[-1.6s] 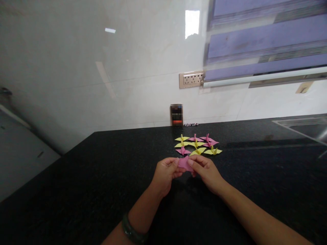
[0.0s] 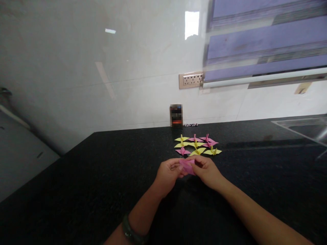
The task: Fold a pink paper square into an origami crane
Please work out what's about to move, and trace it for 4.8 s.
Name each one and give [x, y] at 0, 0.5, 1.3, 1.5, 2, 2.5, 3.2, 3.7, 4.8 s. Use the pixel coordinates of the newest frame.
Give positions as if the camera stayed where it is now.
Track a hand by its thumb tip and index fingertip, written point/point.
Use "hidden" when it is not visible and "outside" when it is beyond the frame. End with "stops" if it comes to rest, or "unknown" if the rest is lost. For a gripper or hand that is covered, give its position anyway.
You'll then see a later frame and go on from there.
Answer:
partly folded pink origami paper: [187, 166] [189, 165] [188, 169] [188, 169] [189, 170] [188, 171] [188, 172] [188, 172] [180, 165]
left hand: [185, 167]/[187, 161] [188, 169]/[189, 169] [182, 162]/[188, 166] [182, 163]/[188, 167] [183, 164]/[190, 168] [182, 163]/[189, 168] [186, 166]/[187, 169] [187, 169]/[189, 170] [181, 167]/[181, 161]
right hand: [191, 166]/[185, 161] [188, 166]/[186, 158] [188, 170]/[185, 160] [188, 171]/[185, 161] [186, 171]/[185, 160] [188, 166]/[186, 162] [190, 161]/[186, 163] [189, 160]/[186, 159] [186, 168]/[184, 157]

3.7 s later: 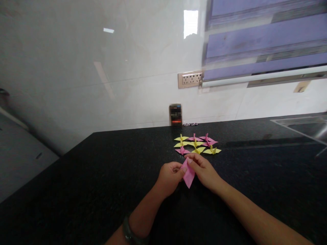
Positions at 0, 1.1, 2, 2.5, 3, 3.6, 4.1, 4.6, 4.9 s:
partly folded pink origami paper: [188, 172] [179, 165] [180, 165] [182, 166] stops
left hand: [187, 169]/[188, 170] [181, 167]/[181, 160] [185, 164]/[184, 161] [186, 167]/[186, 161] [185, 167]/[185, 161] [184, 169]/[186, 163] stops
right hand: [189, 160]/[185, 159] [186, 168]/[184, 157] [187, 163]/[183, 165] [187, 162]/[182, 164] [186, 166]/[182, 164] [186, 165]/[185, 167] [188, 164]/[188, 170] [188, 162]/[187, 168] [189, 162]/[186, 168]

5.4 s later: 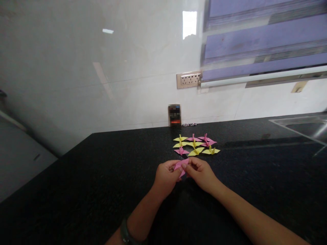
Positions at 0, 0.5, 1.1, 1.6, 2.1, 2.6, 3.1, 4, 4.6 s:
left hand: [184, 168]/[185, 163] [183, 169]/[183, 161] [183, 170]/[182, 160] [182, 170]/[182, 160] [185, 171]/[186, 162] [187, 170]/[186, 158] [180, 162]/[187, 167] [182, 164]/[185, 168] [183, 166]/[184, 167]
right hand: [185, 165]/[183, 168] [183, 166]/[182, 168] [184, 166]/[183, 169] [188, 162]/[185, 167] [189, 159]/[188, 167] [186, 163]/[184, 164] [185, 165]/[184, 165] [186, 164]/[184, 166] [188, 162]/[185, 162]

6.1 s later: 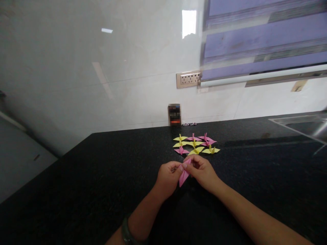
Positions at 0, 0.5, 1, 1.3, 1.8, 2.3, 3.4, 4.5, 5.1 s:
partly folded pink origami paper: [184, 172] [184, 173] [184, 171] [187, 166] [186, 166] [184, 164] [187, 167] [188, 167] [185, 166]
left hand: [184, 167]/[187, 168] [184, 168]/[187, 171] [184, 166]/[180, 158] [186, 168]/[187, 168] [187, 168]/[188, 172] [186, 167]/[188, 170] [189, 172]/[190, 175] [176, 160]/[178, 163] [187, 168]/[188, 166]
right hand: [185, 165]/[185, 164] [188, 160]/[187, 167] [185, 164]/[186, 165] [189, 159]/[190, 160] [189, 160]/[190, 162] [184, 166]/[183, 163] [193, 155]/[191, 164] [191, 156]/[183, 165] [186, 163]/[187, 167]

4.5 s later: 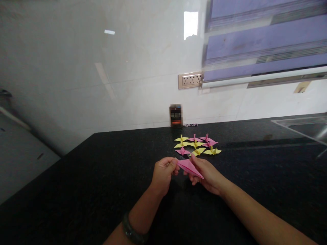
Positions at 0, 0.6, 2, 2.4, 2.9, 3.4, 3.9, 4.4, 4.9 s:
partly folded pink origami paper: [189, 167] [187, 166] [183, 161] [184, 163] stops
left hand: [177, 160]/[179, 163] [188, 169]/[189, 166] [183, 163]/[185, 159] [181, 162]/[186, 162] [181, 161]/[186, 162] [183, 162]/[185, 163] [187, 166]/[188, 165] [186, 167]/[188, 168] [186, 166]/[187, 163]
right hand: [193, 156]/[184, 166] [188, 163]/[188, 167] [190, 162]/[188, 166] [190, 161]/[187, 162] [190, 160]/[188, 165] [192, 162]/[188, 160] [190, 163]/[189, 165] [187, 170]/[180, 166] [186, 169]/[184, 170]

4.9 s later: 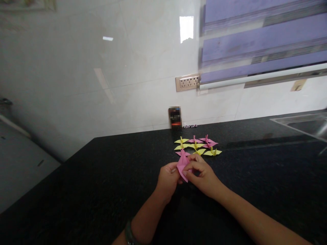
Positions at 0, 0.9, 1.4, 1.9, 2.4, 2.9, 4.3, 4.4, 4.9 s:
left hand: [186, 169]/[188, 166] [182, 165]/[191, 168] [184, 167]/[192, 169] [181, 165]/[186, 167] [184, 169]/[188, 173] [182, 167]/[185, 173] [185, 168]/[187, 172] [185, 169]/[187, 174] [182, 166]/[185, 171]
right hand: [187, 172]/[185, 173] [188, 166]/[187, 166] [187, 173]/[184, 167] [186, 172]/[183, 164] [190, 164]/[187, 163] [190, 166]/[188, 159] [190, 167]/[192, 173] [190, 168]/[192, 174] [190, 161]/[187, 167]

